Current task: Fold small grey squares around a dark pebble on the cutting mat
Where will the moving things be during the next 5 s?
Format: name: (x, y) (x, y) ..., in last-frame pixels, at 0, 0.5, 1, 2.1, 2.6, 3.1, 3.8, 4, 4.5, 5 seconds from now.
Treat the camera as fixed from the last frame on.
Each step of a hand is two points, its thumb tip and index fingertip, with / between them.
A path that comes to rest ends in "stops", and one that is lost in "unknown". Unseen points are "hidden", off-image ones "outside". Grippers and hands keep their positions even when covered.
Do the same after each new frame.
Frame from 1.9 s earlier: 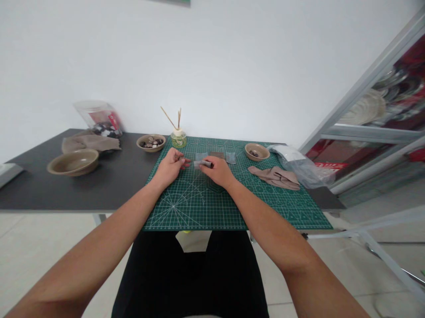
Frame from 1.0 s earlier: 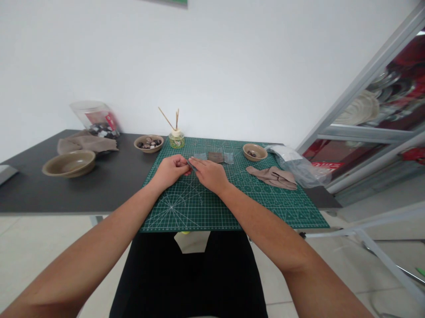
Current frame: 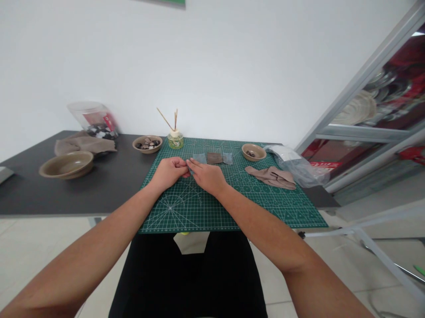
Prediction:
small grey square sheet: (190, 167) (191, 165) (192, 165) (191, 164) (191, 164) (192, 164) (192, 164) (190, 165) (191, 165) (200, 161)
right hand: (194, 172)/(187, 161) (194, 171)/(187, 160) (195, 169)/(189, 158) (195, 170)/(187, 158) (194, 171)/(188, 158) (195, 170)/(188, 158) (195, 170)/(188, 158) (195, 172)/(187, 159) (195, 171)/(187, 159) (202, 163)/(197, 157)

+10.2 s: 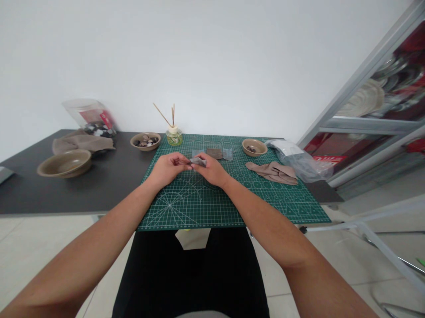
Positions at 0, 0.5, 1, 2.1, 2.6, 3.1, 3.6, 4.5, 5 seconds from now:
small grey square sheet: (197, 162) (198, 162) (197, 162) (197, 162) (200, 162) (196, 175) stops
small dark pebble: (189, 164) (190, 164) (190, 165) (189, 164) (186, 159) (189, 160) (190, 165) (197, 173) (198, 173)
left hand: (194, 168)/(188, 164) (194, 168)/(188, 166) (194, 169)/(188, 166) (194, 168)/(187, 167) (189, 159)/(187, 156) (191, 161)/(187, 157) (191, 170)/(190, 164) (195, 179)/(193, 171) (196, 180)/(193, 171)
right hand: (191, 166)/(194, 163) (191, 166)/(193, 163) (192, 166)/(195, 164) (191, 166)/(194, 165) (195, 163)/(198, 157) (192, 167)/(193, 160) (189, 168)/(191, 164) (195, 177)/(195, 175) (197, 178)/(199, 176)

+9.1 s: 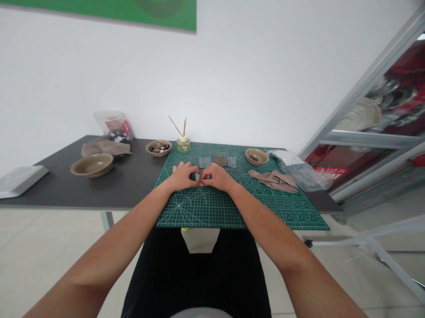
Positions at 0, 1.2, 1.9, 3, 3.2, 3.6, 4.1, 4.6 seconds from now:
small grey square sheet: (198, 178) (199, 177) (184, 160) stops
left hand: (202, 184)/(199, 177) (202, 185)/(199, 175) (188, 164)/(185, 161) (184, 167)/(184, 160) (185, 167)/(187, 159) (185, 166)/(190, 162) (186, 166)/(191, 162) (190, 166)/(191, 155)
right hand: (199, 183)/(202, 183) (200, 183)/(203, 183) (218, 156)/(220, 153) (210, 162)/(209, 160) (218, 154)/(212, 157) (205, 159)/(206, 159) (197, 165)/(208, 159) (200, 156)/(198, 152)

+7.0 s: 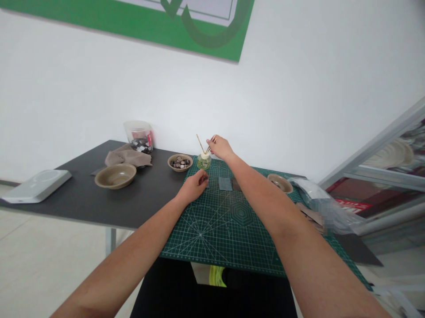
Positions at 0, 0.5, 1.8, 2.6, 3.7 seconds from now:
pair of wooden reed sticks: (209, 148) (222, 140) (232, 180) (233, 181) (217, 138)
left hand: (207, 181)/(208, 179) (211, 184)/(209, 180) (215, 190)/(209, 183) (215, 189)/(209, 183) (212, 191)/(209, 185)
right hand: (208, 139)/(209, 144) (224, 128)/(225, 137) (241, 169)/(241, 176) (241, 170)/(241, 178) (216, 130)/(217, 136)

